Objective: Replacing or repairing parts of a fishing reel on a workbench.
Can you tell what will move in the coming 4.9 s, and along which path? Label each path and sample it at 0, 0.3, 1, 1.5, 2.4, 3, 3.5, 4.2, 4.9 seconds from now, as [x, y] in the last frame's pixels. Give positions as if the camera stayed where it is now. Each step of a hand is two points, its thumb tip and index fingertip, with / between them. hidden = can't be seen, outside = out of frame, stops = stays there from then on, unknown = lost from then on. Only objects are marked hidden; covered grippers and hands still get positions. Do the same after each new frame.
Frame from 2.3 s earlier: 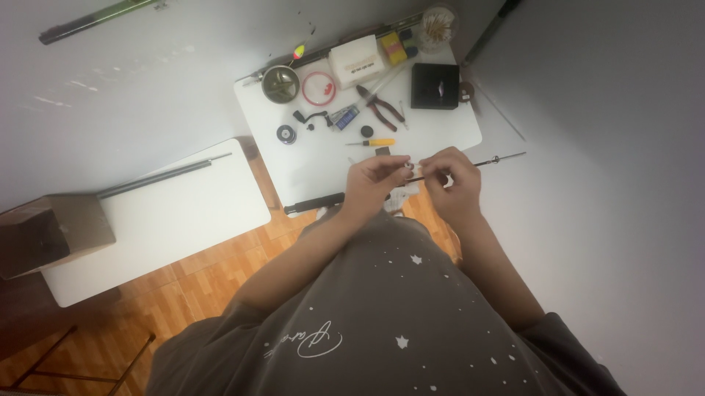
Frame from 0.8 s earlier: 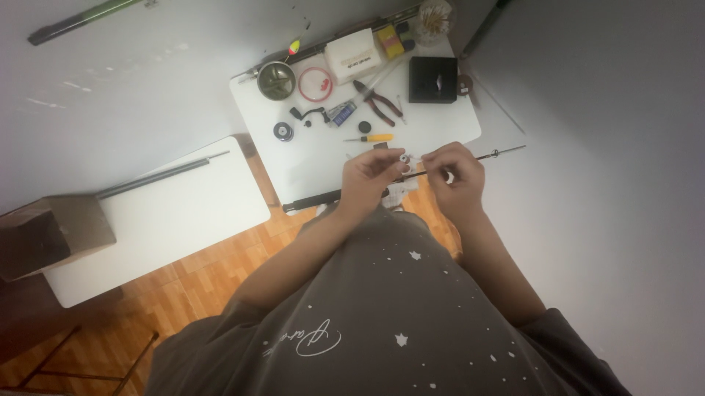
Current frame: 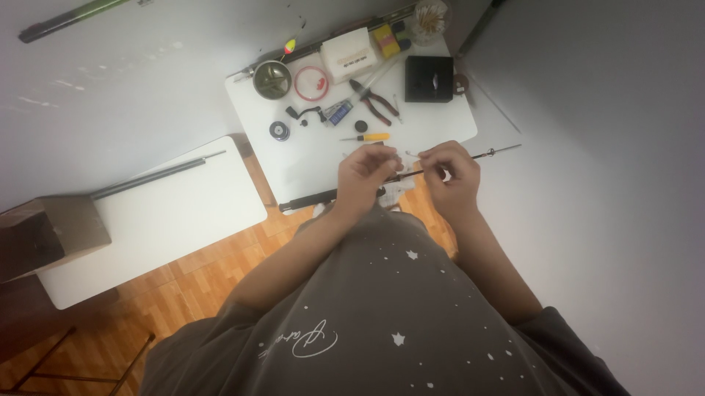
right hand: [427, 161]/[427, 165] [421, 165]/[423, 167] [416, 168]/[418, 172] stops

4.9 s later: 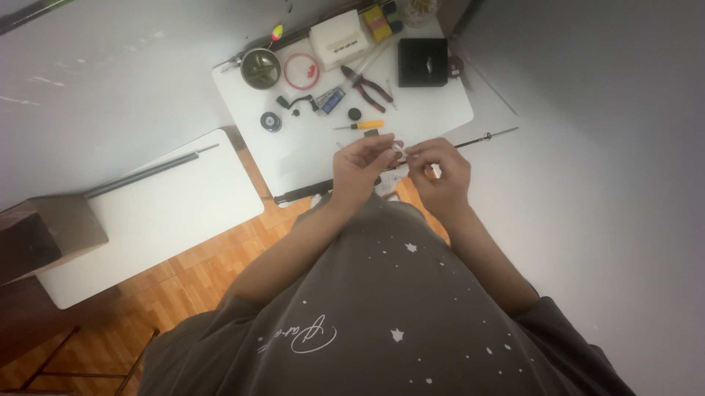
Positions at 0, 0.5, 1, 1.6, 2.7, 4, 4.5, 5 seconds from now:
left hand: [390, 154]/[393, 137] [390, 153]/[392, 138] [390, 153]/[393, 138] [389, 151]/[389, 142] [393, 155]/[388, 147] stops

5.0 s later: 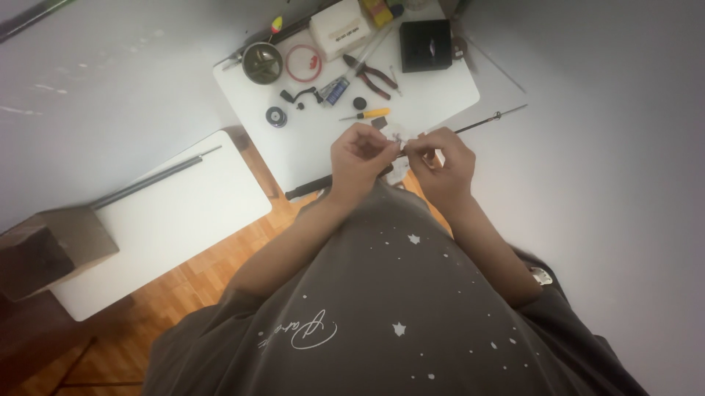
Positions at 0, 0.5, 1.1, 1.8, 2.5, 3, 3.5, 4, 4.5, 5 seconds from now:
left hand: [395, 148]/[383, 142] [397, 148]/[387, 142] [396, 147]/[386, 144] [395, 147]/[385, 144] [393, 148]/[384, 142] [393, 149]/[384, 144] [393, 148]/[390, 140] [393, 148]/[391, 139] [394, 149]/[391, 141] [394, 145]/[398, 136]

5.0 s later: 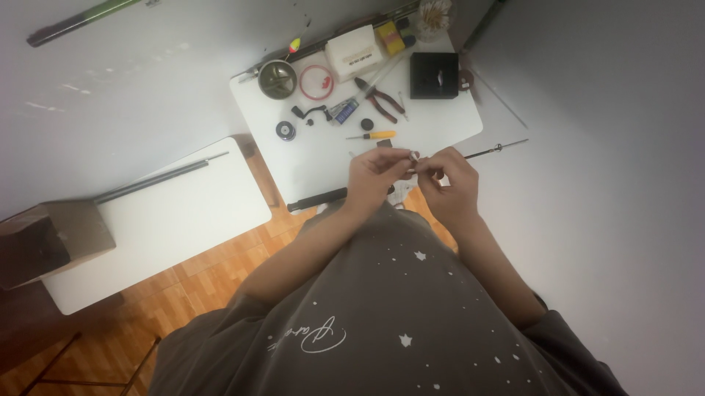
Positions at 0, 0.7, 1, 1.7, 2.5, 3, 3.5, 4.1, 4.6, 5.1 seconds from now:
cotton swab: [418, 163] [418, 163] [417, 161] [418, 161] [420, 159] [421, 160] [418, 161] [422, 156] [415, 165] [428, 151]
right hand: [422, 166]/[422, 169] [421, 163]/[422, 168] [421, 166]/[422, 167] [423, 162]/[429, 167] [423, 160]/[427, 161] [433, 162]/[433, 163] [426, 163]/[425, 164] [432, 162]/[433, 162] [424, 167]/[423, 167] [436, 154]/[436, 155]

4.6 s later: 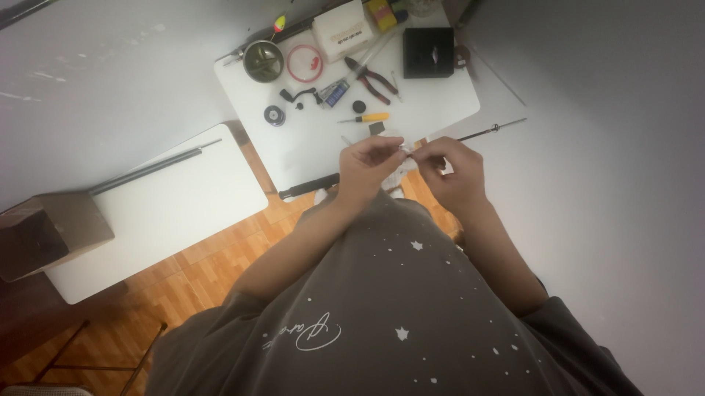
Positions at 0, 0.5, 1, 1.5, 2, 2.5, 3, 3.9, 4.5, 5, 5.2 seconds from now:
small white reel part: [404, 147] [398, 141] [391, 140] [370, 140] [342, 154] [359, 143] [398, 159] [394, 159] stops
cotton swab: [412, 154] [425, 139] [424, 119] [418, 113] [403, 108] [408, 108] [414, 107] stops
left hand: [400, 156]/[401, 142] [396, 150]/[396, 139] [385, 140]/[388, 142] [368, 147]/[364, 142] [341, 159]/[336, 153] [359, 148]/[358, 147] [392, 166]/[395, 163] [375, 169]/[365, 151] stops
right hand: [421, 155]/[421, 155] [433, 141]/[434, 143] [426, 132]/[421, 117] [418, 110]/[415, 100] [408, 107]/[408, 99] [396, 101]/[394, 96] [403, 167]/[402, 158] stops

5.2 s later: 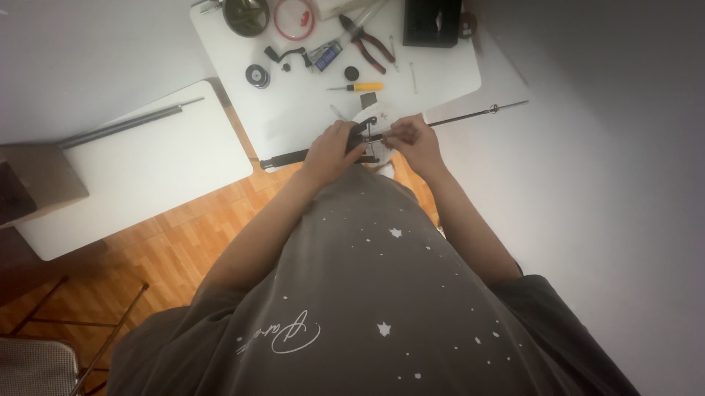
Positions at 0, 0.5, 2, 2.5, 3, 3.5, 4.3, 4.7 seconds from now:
small white reel part: [383, 136] [373, 139] [369, 140] hidden hidden hidden hidden hidden
left hand: [364, 146]/[353, 126] [365, 146]/[356, 127] [363, 148]/[354, 126] [364, 149]/[356, 128] [369, 156]/[356, 125] [370, 162]/[354, 118] [299, 100]/[287, 84] [260, 93]/[241, 59]
right hand: [390, 140]/[394, 128] [379, 142]/[380, 135] [374, 148]/[375, 139] [375, 147]/[372, 141] [373, 148]/[374, 142] [373, 147]/[376, 141] [396, 142]/[393, 135] [403, 148]/[401, 141]

